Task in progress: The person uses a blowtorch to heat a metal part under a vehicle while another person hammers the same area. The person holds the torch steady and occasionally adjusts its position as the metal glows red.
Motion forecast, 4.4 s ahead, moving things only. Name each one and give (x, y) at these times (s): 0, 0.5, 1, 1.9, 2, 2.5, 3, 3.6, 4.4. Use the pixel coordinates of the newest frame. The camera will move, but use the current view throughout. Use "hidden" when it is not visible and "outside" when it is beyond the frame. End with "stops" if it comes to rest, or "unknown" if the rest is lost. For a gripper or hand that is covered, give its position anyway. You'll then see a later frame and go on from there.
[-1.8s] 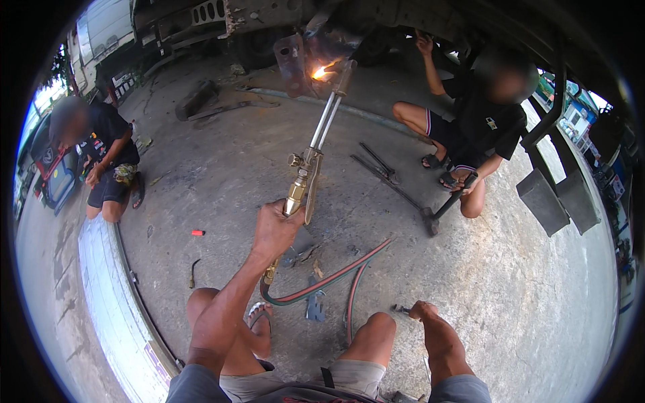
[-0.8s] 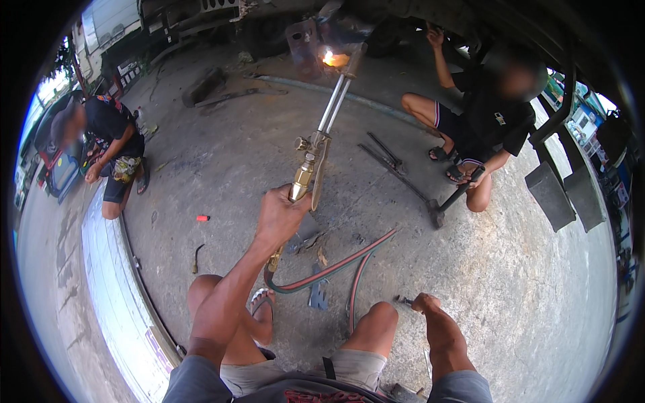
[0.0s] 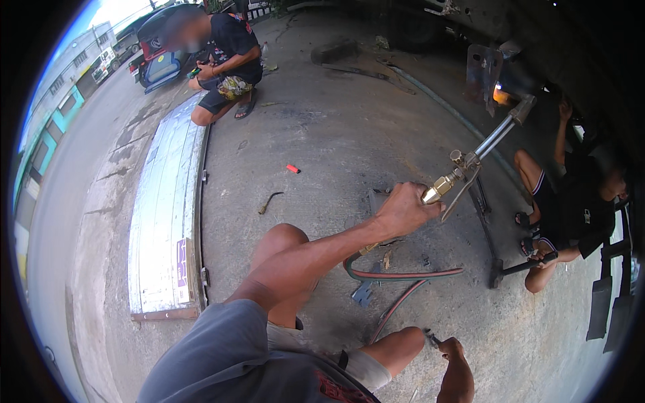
brass and steel cutting torch: (469, 163) (467, 162) (467, 162) (454, 154) (454, 153) (454, 158) stops

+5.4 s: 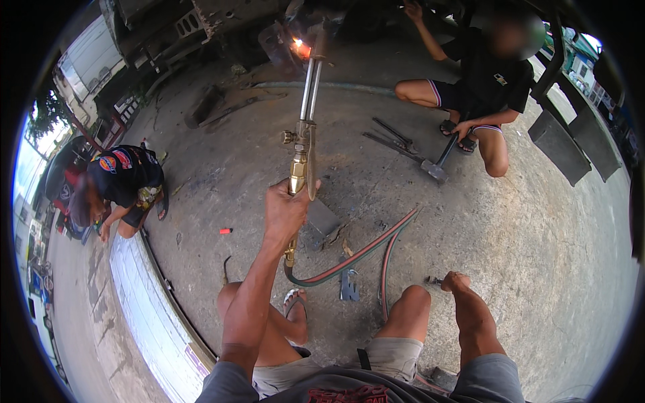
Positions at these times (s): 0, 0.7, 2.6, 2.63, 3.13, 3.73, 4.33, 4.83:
brass and steel cutting torch: (303, 132) (300, 129) (309, 136) (310, 136) (316, 138) (320, 133) stops

